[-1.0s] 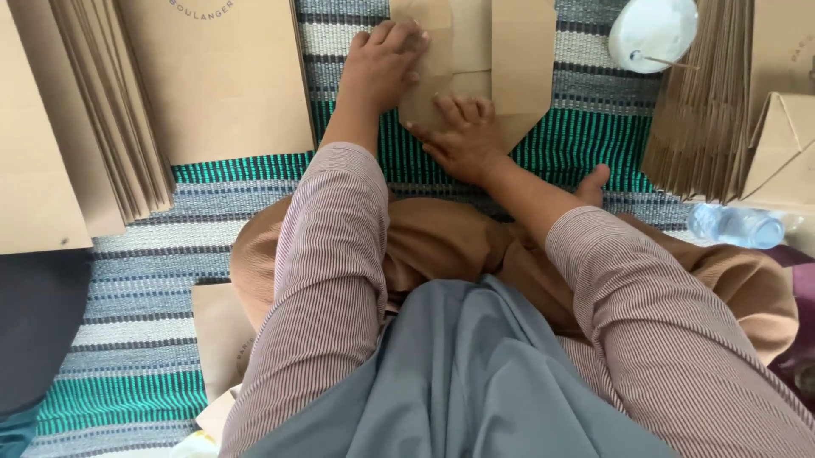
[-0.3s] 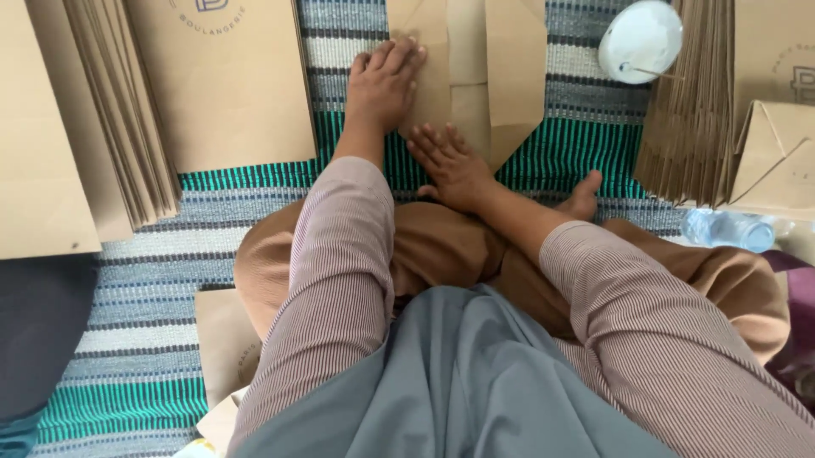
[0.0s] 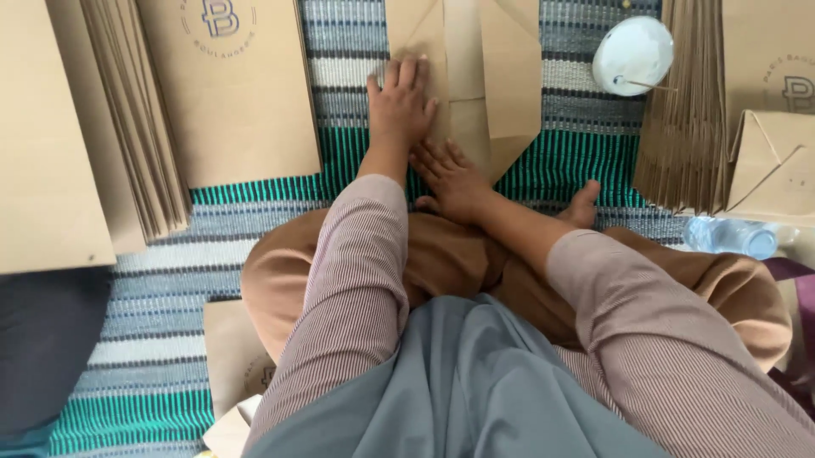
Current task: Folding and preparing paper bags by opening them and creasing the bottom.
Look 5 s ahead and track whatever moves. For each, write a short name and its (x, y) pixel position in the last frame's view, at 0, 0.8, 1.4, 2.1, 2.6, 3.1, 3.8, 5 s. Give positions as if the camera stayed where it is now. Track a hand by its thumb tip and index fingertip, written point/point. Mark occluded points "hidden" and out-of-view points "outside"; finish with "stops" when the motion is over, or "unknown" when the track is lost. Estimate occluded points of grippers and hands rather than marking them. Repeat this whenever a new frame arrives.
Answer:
brown paper bag with folded bottom: (463, 74) (463, 85) (459, 91) (459, 92) (460, 86) (459, 86) (462, 78) (465, 86)
left hand: (437, 99)/(421, 57) (440, 104)/(435, 69) (443, 100)/(442, 57) (450, 84)/(455, 45) (456, 112)/(456, 75) (458, 115)/(455, 74) (449, 165)/(442, 99) (447, 211)/(449, 117)
right hand: (414, 198)/(408, 157) (484, 107)/(487, 76) (486, 91)/(484, 60) (477, 64)/(482, 31) (474, 63)/(482, 23) (468, 119)/(486, 78) (481, 132)/(489, 91) (485, 219)/(479, 133)

